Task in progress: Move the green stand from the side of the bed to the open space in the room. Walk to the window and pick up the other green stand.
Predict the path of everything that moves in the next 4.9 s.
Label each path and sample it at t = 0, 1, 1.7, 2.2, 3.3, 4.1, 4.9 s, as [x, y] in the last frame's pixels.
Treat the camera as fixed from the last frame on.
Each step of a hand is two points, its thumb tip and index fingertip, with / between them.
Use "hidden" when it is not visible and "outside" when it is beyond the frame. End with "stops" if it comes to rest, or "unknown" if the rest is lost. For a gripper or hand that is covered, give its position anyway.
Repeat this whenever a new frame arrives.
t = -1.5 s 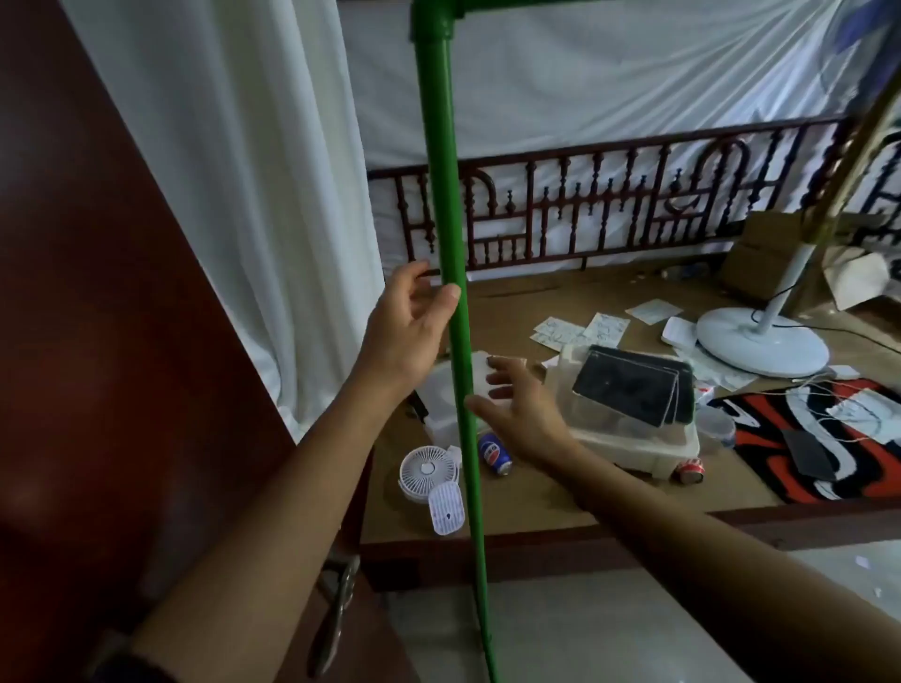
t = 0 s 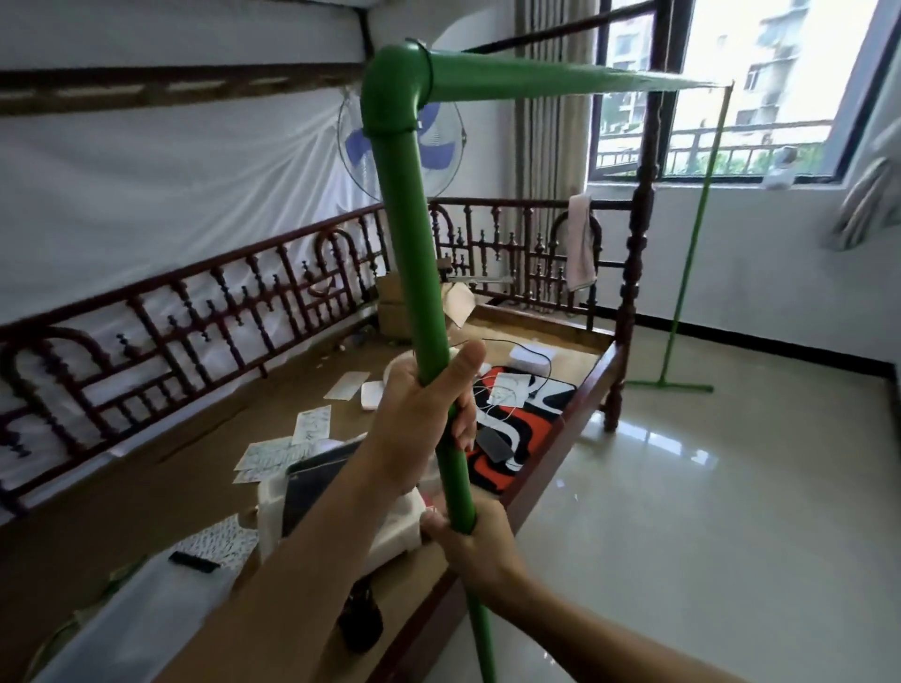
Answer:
green pipe clothes stand: [422, 303] [680, 238] [884, 247] outside outside [699, 265] [699, 265]
left hand: [483, 348]/[464, 405] [697, 283]/[669, 301] [827, 294]/[845, 283] outside outside [623, 353]/[625, 356] [676, 280]/[674, 286]
right hand: [423, 517]/[435, 538] [613, 394]/[612, 408] [752, 379]/[749, 401] outside outside [763, 385]/[760, 384] [754, 283]/[753, 282]

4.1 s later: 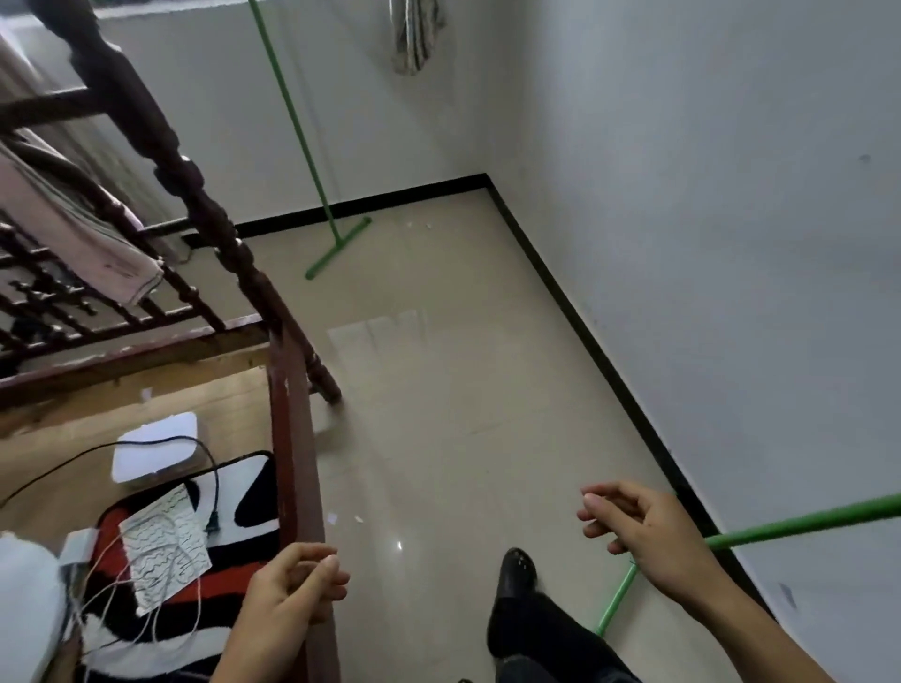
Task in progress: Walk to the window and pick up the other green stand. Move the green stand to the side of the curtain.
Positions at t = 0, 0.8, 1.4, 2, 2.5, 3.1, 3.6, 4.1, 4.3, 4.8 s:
green pipe clothes stand: [298, 134] [298, 134] [298, 134] [298, 134] [298, 134] outside outside outside outside outside
left hand: [332, 564]/[339, 563] [307, 250]/[309, 260] [277, 113]/[278, 122] [214, 80]/[216, 78] outside outside outside outside outside outside
right hand: [588, 500]/[582, 498] [414, 207]/[412, 206] [364, 104]/[363, 100] [281, 40]/[280, 38] [244, 8]/[251, 3] [260, 4]/[269, 13] outside/[312, 4] outside outside outside

